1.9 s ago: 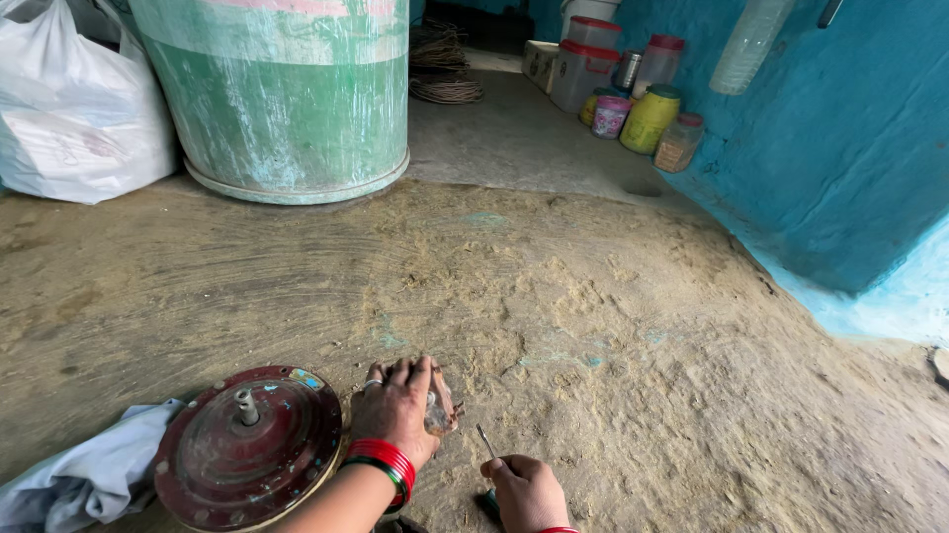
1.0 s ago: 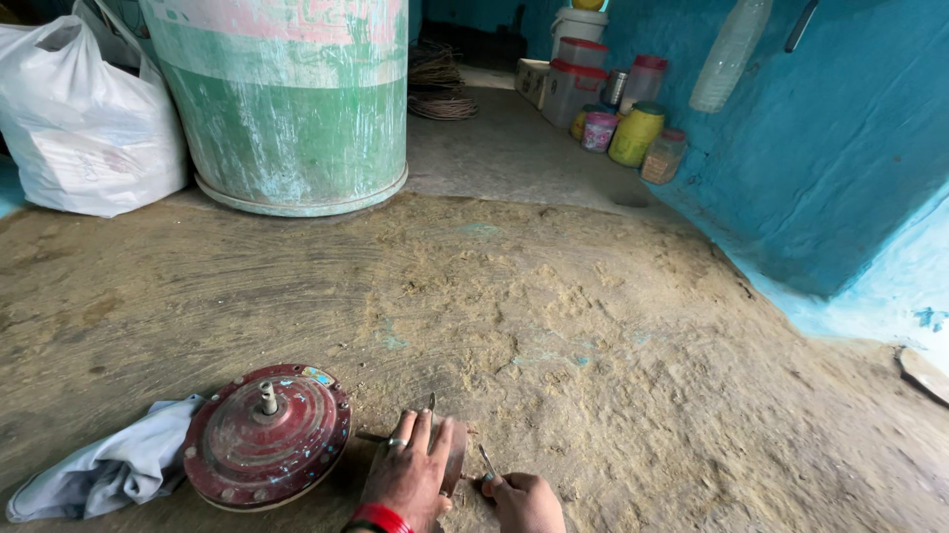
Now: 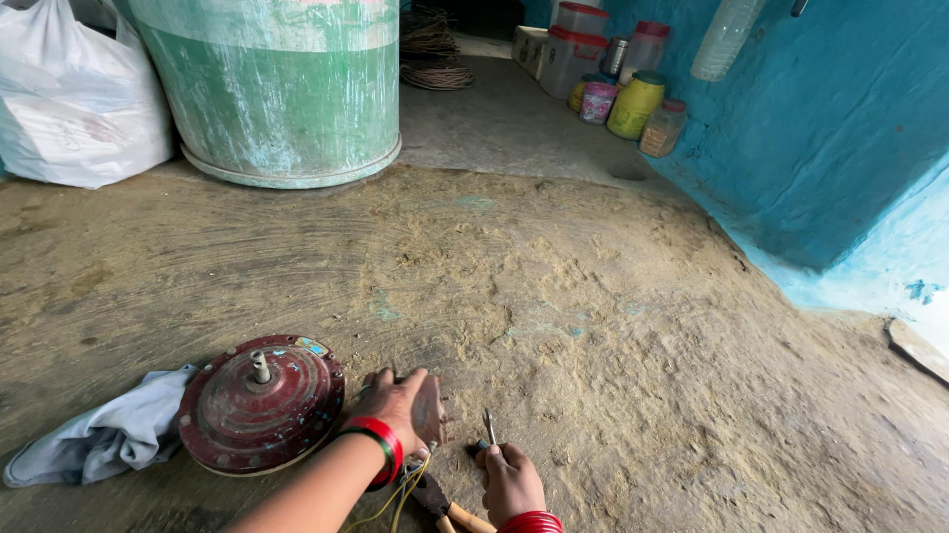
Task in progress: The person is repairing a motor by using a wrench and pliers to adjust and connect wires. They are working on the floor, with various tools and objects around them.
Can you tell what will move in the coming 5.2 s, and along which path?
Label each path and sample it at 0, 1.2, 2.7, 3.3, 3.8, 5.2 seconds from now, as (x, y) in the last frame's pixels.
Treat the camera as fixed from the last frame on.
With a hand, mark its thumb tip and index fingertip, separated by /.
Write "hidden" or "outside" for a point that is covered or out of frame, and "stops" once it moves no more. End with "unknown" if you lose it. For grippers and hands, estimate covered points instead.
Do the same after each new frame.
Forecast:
small steel wrench: (491, 431) (440, 436) stops
left hand: (429, 462)/(423, 369) (411, 465)/(395, 382) (410, 468)/(396, 385) (406, 460)/(394, 381) (399, 450)/(397, 376) (418, 457)/(397, 380)
right hand: (492, 445)/(478, 461) (449, 446)/(439, 462) (444, 446)/(431, 456) (437, 448)/(425, 459) (441, 450)/(439, 455) (444, 439)/(438, 469)

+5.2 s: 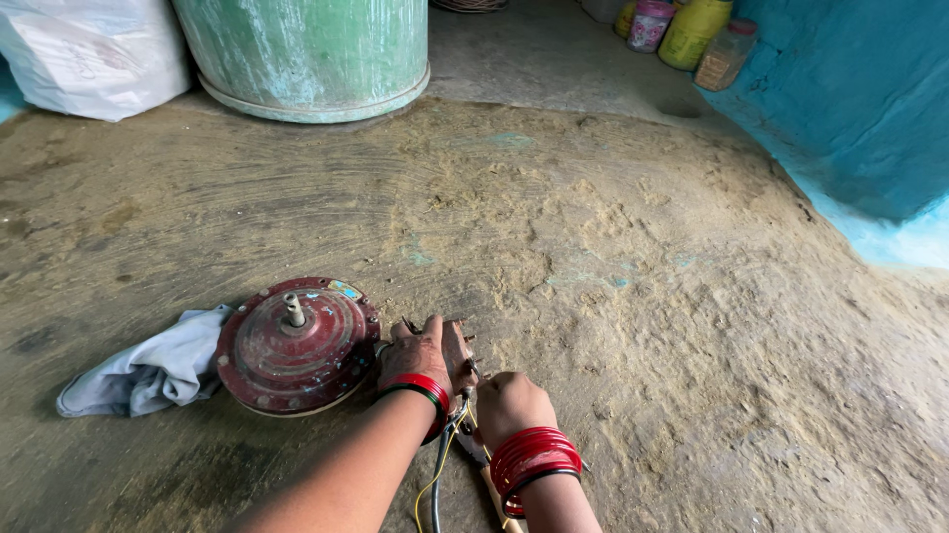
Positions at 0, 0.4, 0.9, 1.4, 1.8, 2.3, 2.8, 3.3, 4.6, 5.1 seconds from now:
left hand: (460, 398)/(437, 320) (439, 391)/(433, 319) (431, 376)/(436, 321) (433, 370)/(436, 319) (431, 362)/(436, 319) (433, 365)/(437, 318) (432, 360)/(437, 316) (427, 369)/(434, 320) (432, 378)/(435, 322) (431, 389)/(434, 321)
right hand: (488, 382)/(481, 411) (482, 389)/(477, 412) (485, 386)/(482, 396) (483, 381)/(481, 408) (483, 379)/(485, 410) (486, 385)/(481, 418) (481, 386)/(478, 422) (491, 396)/(482, 413) (493, 394)/(485, 409) (486, 404)/(474, 411)

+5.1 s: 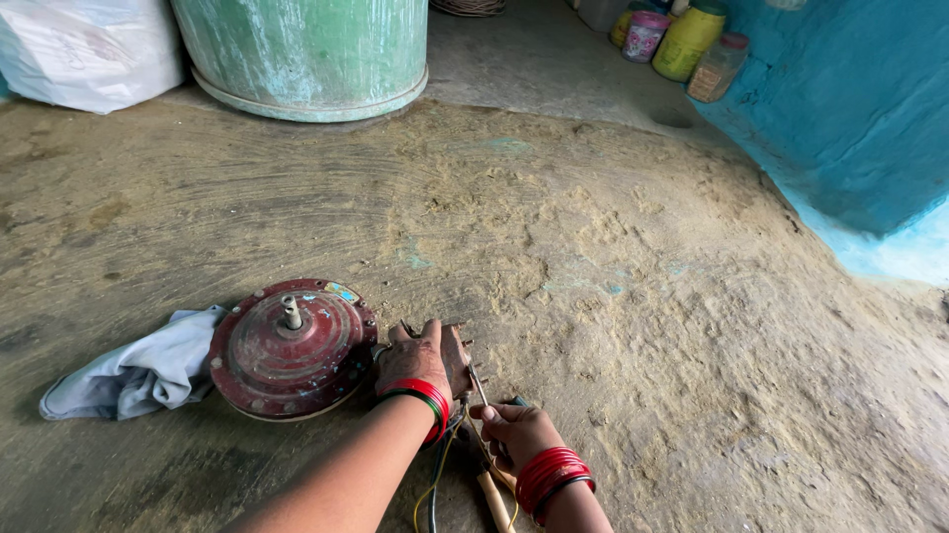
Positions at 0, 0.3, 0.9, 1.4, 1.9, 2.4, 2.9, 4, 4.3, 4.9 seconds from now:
small steel wrench: (480, 392) (482, 390) (479, 385) (541, 371) (498, 391) (496, 369) (494, 366) (484, 392) stops
left hand: (430, 391)/(434, 323) (429, 369)/(434, 317) (437, 395)/(437, 323) (439, 402)/(436, 323) (435, 393)/(434, 325) (444, 403)/(438, 325) (451, 410)/(436, 328) (443, 399)/(435, 323) stops
right hand: (483, 407)/(471, 414) (489, 405)/(486, 429) (479, 401)/(473, 405) (554, 383)/(545, 400) (502, 408)/(504, 416) (495, 399)/(498, 402) (495, 396)/(502, 405) (493, 403)/(484, 429) (490, 399)/(479, 428) (486, 400)/(470, 422)

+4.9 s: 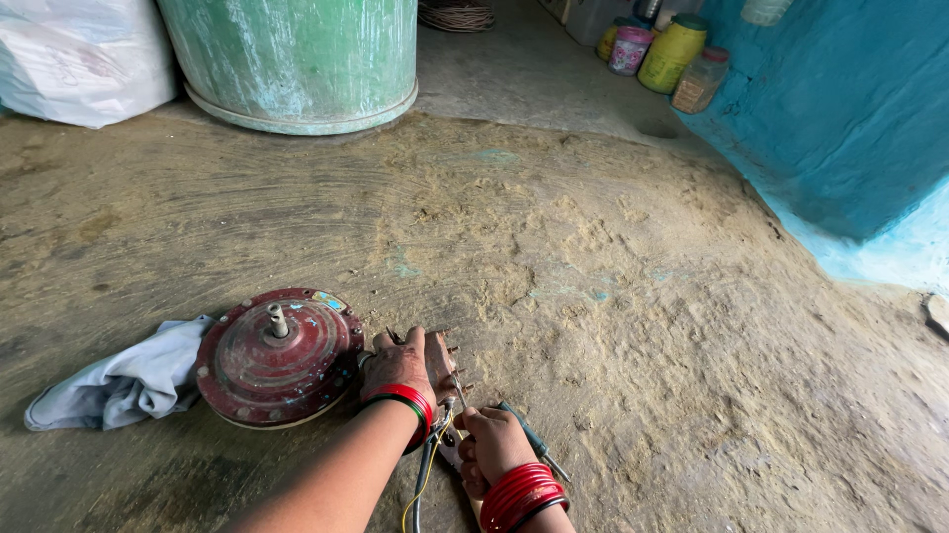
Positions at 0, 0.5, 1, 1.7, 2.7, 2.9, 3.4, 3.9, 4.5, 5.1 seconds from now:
small steel wrench: (461, 397) (457, 390) (458, 383) (460, 390) (457, 389) (460, 389) (464, 392) (462, 388) (466, 391) (483, 396)
left hand: (426, 409)/(419, 333) (424, 401)/(418, 326) (433, 413)/(420, 331) (417, 389)/(420, 329) (424, 383)/(425, 320) (426, 412)/(420, 332) (424, 402)/(420, 326) (424, 403)/(423, 328) (432, 420)/(422, 334) (428, 419)/(421, 336)
right hand: (469, 406)/(453, 428) (456, 398)/(442, 424) (458, 393)/(449, 401) (467, 399)/(448, 413) (447, 401)/(445, 417) (465, 401)/(451, 406) (472, 407)/(463, 423) (463, 405)/(476, 397) (474, 402)/(482, 389) (491, 407)/(490, 398)

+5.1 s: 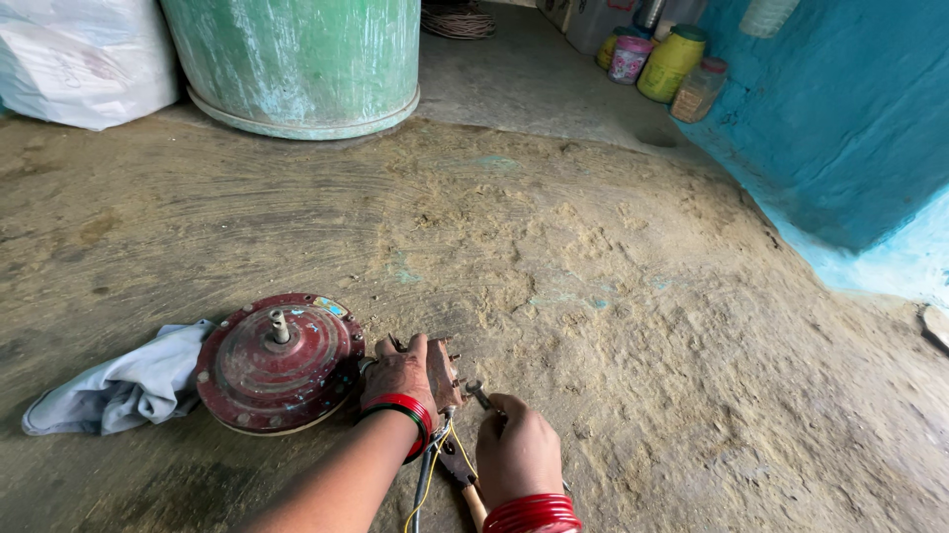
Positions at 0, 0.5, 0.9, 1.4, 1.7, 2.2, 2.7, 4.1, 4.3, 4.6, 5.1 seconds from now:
small steel wrench: (485, 401) (458, 429) (470, 405) (469, 406) (469, 397) (461, 402) (460, 401) (466, 400) (466, 396) (472, 411) (465, 403)
left hand: (430, 424)/(423, 341) (418, 406)/(423, 334) (430, 423)/(425, 340) (431, 415)/(423, 339) (426, 409)/(425, 339) (432, 421)/(423, 340) stops
right hand: (493, 412)/(492, 404) (468, 442)/(482, 451) (485, 423)/(482, 438) (490, 418)/(476, 431) (477, 414)/(467, 425) (471, 417)/(459, 435) (464, 409)/(458, 429) (475, 412)/(474, 416) (473, 404)/(472, 408) (482, 423)/(491, 449) (474, 412)/(478, 445)

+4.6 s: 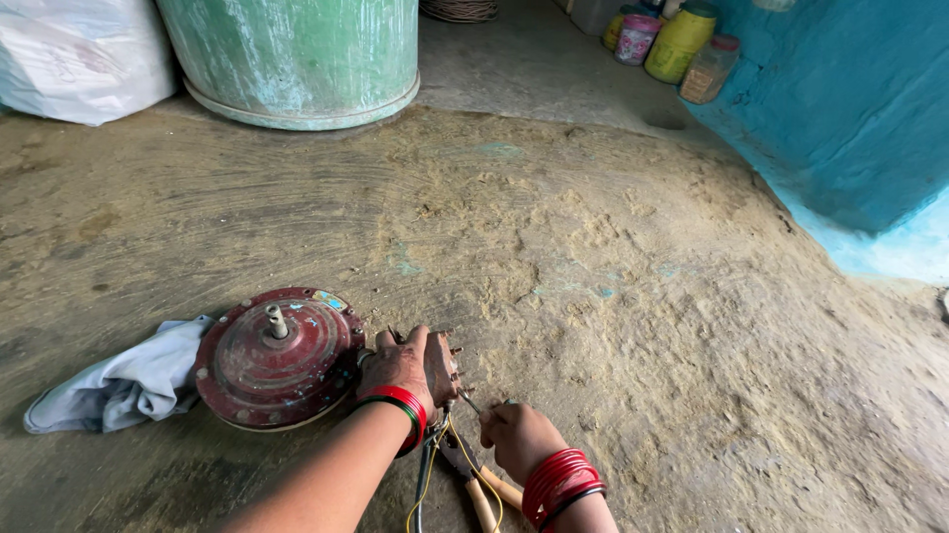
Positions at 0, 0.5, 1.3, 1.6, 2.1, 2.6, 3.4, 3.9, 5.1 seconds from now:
small rusty motor with wires: (434, 370) (432, 371) (433, 371) (432, 371) (433, 373) (432, 370) (431, 366) (422, 366) (438, 340)
small steel wrench: (473, 406) (466, 397) (457, 395) (458, 397) (460, 396) (462, 392) (510, 382) (494, 369) (494, 380)
left hand: (427, 416)/(424, 333) (432, 421)/(424, 334) (429, 422)/(422, 329) (431, 421)/(423, 331) (416, 402)/(424, 323) (425, 421)/(423, 325) (430, 419)/(419, 324) (419, 406)/(405, 334) (428, 316)/(451, 305)
right hand: (483, 417)/(493, 444) (475, 407)/(479, 440) (463, 401)/(453, 430) (461, 401)/(451, 431) (466, 404)/(465, 423) (466, 399)/(468, 409) (503, 394)/(511, 400) (488, 382)/(491, 389) (486, 394)/(474, 399)

